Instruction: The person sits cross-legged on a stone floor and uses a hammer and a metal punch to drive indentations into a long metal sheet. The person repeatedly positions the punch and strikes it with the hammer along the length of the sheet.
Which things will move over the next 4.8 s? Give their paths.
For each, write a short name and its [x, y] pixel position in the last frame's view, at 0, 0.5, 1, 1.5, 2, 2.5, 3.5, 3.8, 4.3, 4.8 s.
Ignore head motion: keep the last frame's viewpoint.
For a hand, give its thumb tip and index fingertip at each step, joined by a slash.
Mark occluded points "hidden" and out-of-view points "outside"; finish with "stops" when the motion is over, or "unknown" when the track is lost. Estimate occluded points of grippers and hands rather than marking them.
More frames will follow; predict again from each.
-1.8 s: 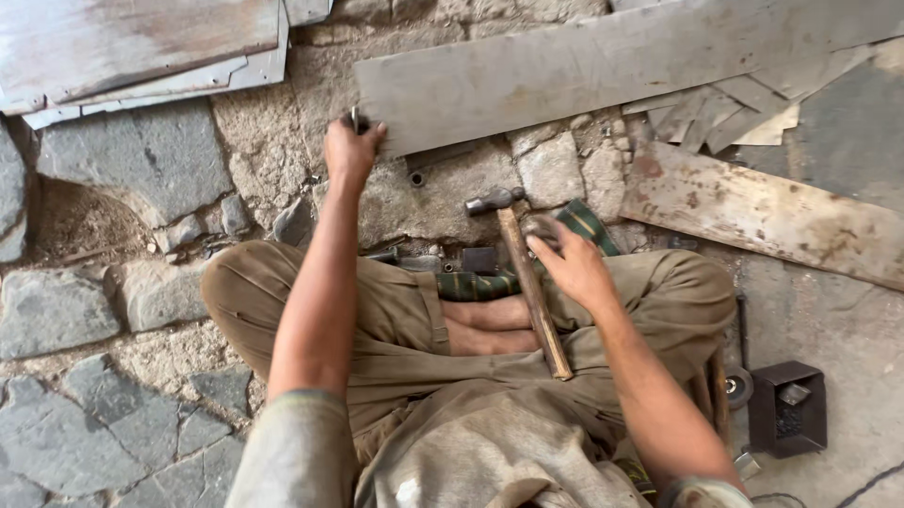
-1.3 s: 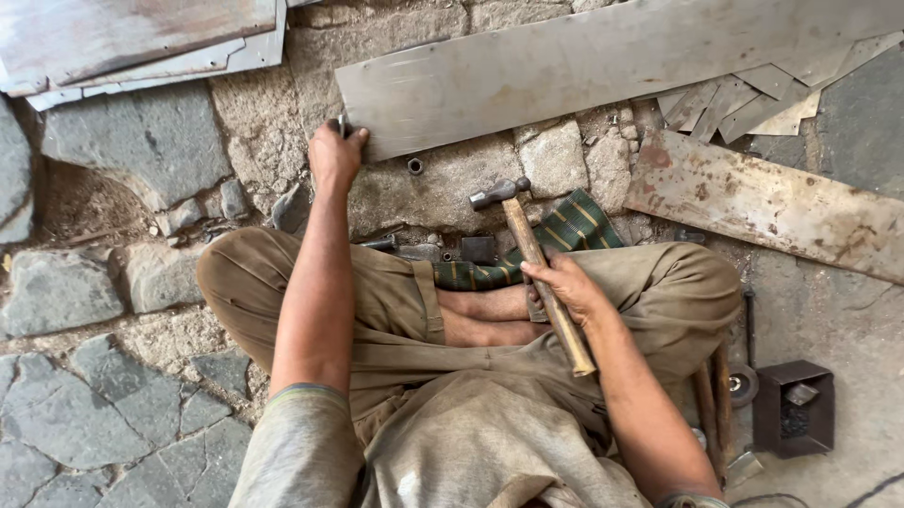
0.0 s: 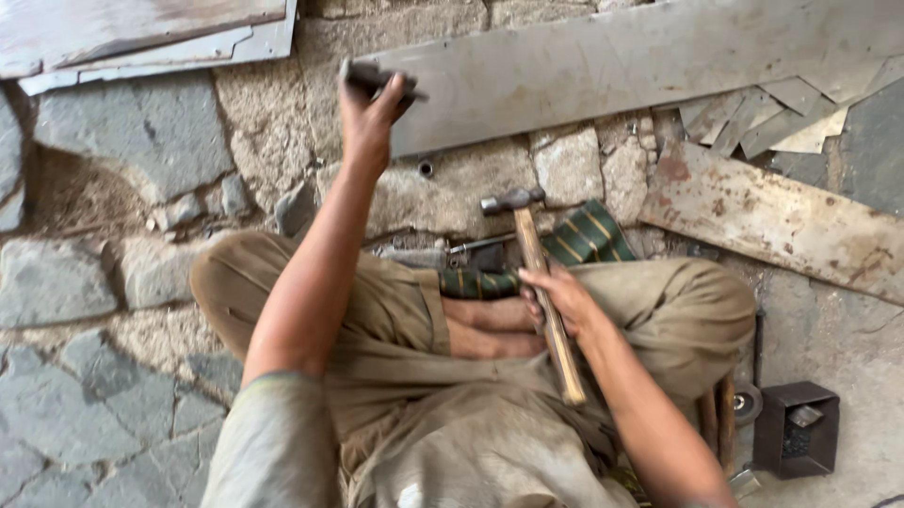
ball-peen hammer with wooden handle: [541, 285] [565, 251] [674, 107] [563, 149] [613, 108] [563, 179] [510, 155] [572, 203] [591, 182] [686, 211]
thick dark metal chisel: [381, 80] [393, 38] [408, 15] [401, 43] [419, 48] [398, 80] [436, 110] [418, 110] stops
left hand: [396, 81]/[367, 62] [417, 50]/[388, 31] [443, 33]/[416, 20] [421, 53]/[398, 37] [443, 60]/[425, 49] [414, 84]/[396, 72] [452, 115]/[440, 104] [430, 113]/[400, 95] [441, 115]/[418, 104] [438, 111]/[417, 101]
right hand: [523, 274]/[528, 269] [542, 263]/[553, 251] [586, 175]/[606, 131] [555, 171]/[560, 166] [584, 169]/[589, 150] [557, 201]/[558, 200] [513, 182]/[530, 169] [563, 223]/[567, 221] [579, 220]/[585, 202] [619, 267]/[620, 214]

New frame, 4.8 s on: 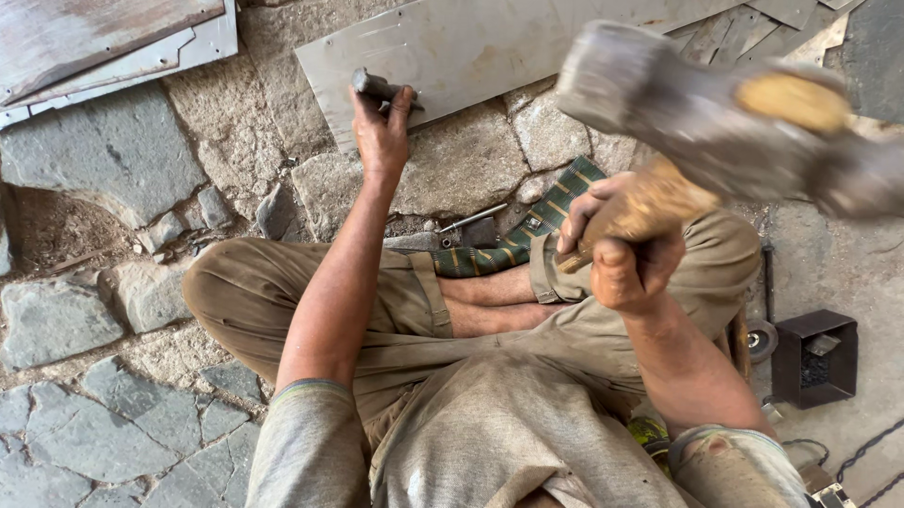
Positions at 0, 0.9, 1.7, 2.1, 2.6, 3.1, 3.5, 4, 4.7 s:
ball-peen hammer with wooden handle: [678, 190] [585, 237] [584, 240] [583, 230] [572, 231] [526, 234] [681, 308] [505, 193] [453, 165]
long grey metal sheet: [558, 28] [558, 28] [581, 24] [572, 29] [580, 25] [580, 25] [580, 25] [580, 25] outside
thick dark metal chisel: [386, 92] [371, 242] stops
thin silver metal punch: [472, 219] [472, 219] [296, 137] [326, 141] [287, 136] [337, 136] [358, 151] [291, 136] [321, 134]
left hand: [405, 90]/[382, 81] [445, 210]/[440, 209] [328, 143]/[327, 145] [374, 149]/[366, 154] [319, 124]/[324, 115] [365, 115]/[352, 110] [397, 139]/[396, 134] [336, 125]/[337, 112] [373, 134]/[358, 131]
right hand: [609, 257]/[607, 197] [577, 206]/[569, 220] [571, 207]/[565, 214] [568, 201]/[562, 209] [566, 212]/[550, 228] [520, 261]/[520, 253] [611, 332]/[589, 276] [516, 235]/[520, 238] [475, 204]/[500, 185]

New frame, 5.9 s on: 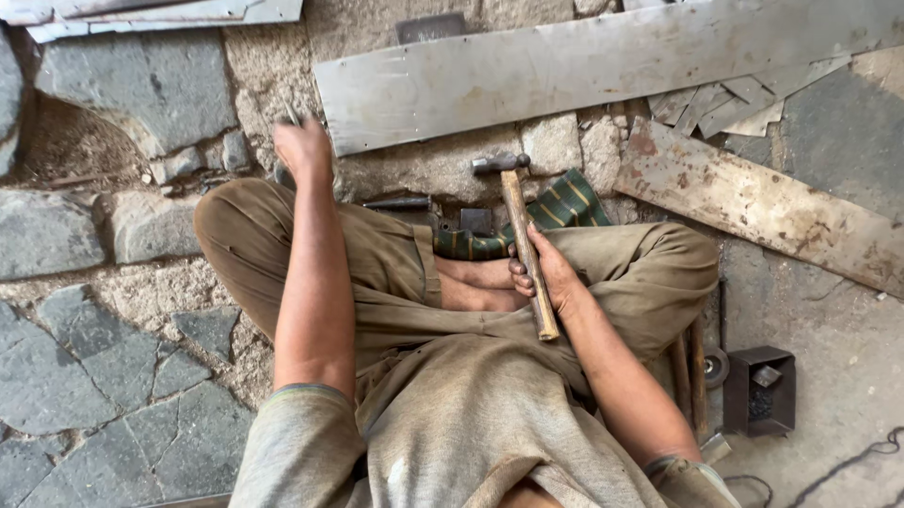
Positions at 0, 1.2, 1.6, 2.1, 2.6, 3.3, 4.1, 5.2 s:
ball-peen hammer with wooden handle: [523, 240] [517, 162] [531, 183] [608, 198] [525, 220] [533, 235] [540, 210] [534, 154]
long grey metal sheet: [607, 59] [607, 59] [607, 59] [610, 36] [596, 42] [576, 64] [569, 60] [579, 46]
thin silver metal punch: [292, 116] [443, 114] [379, 145] [369, 126] [358, 128] [315, 171] [408, 109] [361, 123]
left hand: [309, 125]/[300, 127] [444, 120]/[443, 114] [395, 139]/[389, 141] [392, 110]/[385, 121] [383, 122]/[366, 131] [336, 154]/[329, 175] [426, 108]/[414, 106] [390, 112]/[378, 112]
right hand: [532, 224]/[512, 251] [521, 201]/[524, 202] [534, 211]/[530, 223] [530, 207]/[533, 194] [533, 217]/[522, 243] [544, 219]/[522, 245] [541, 222]/[531, 234] [543, 218]/[541, 214]

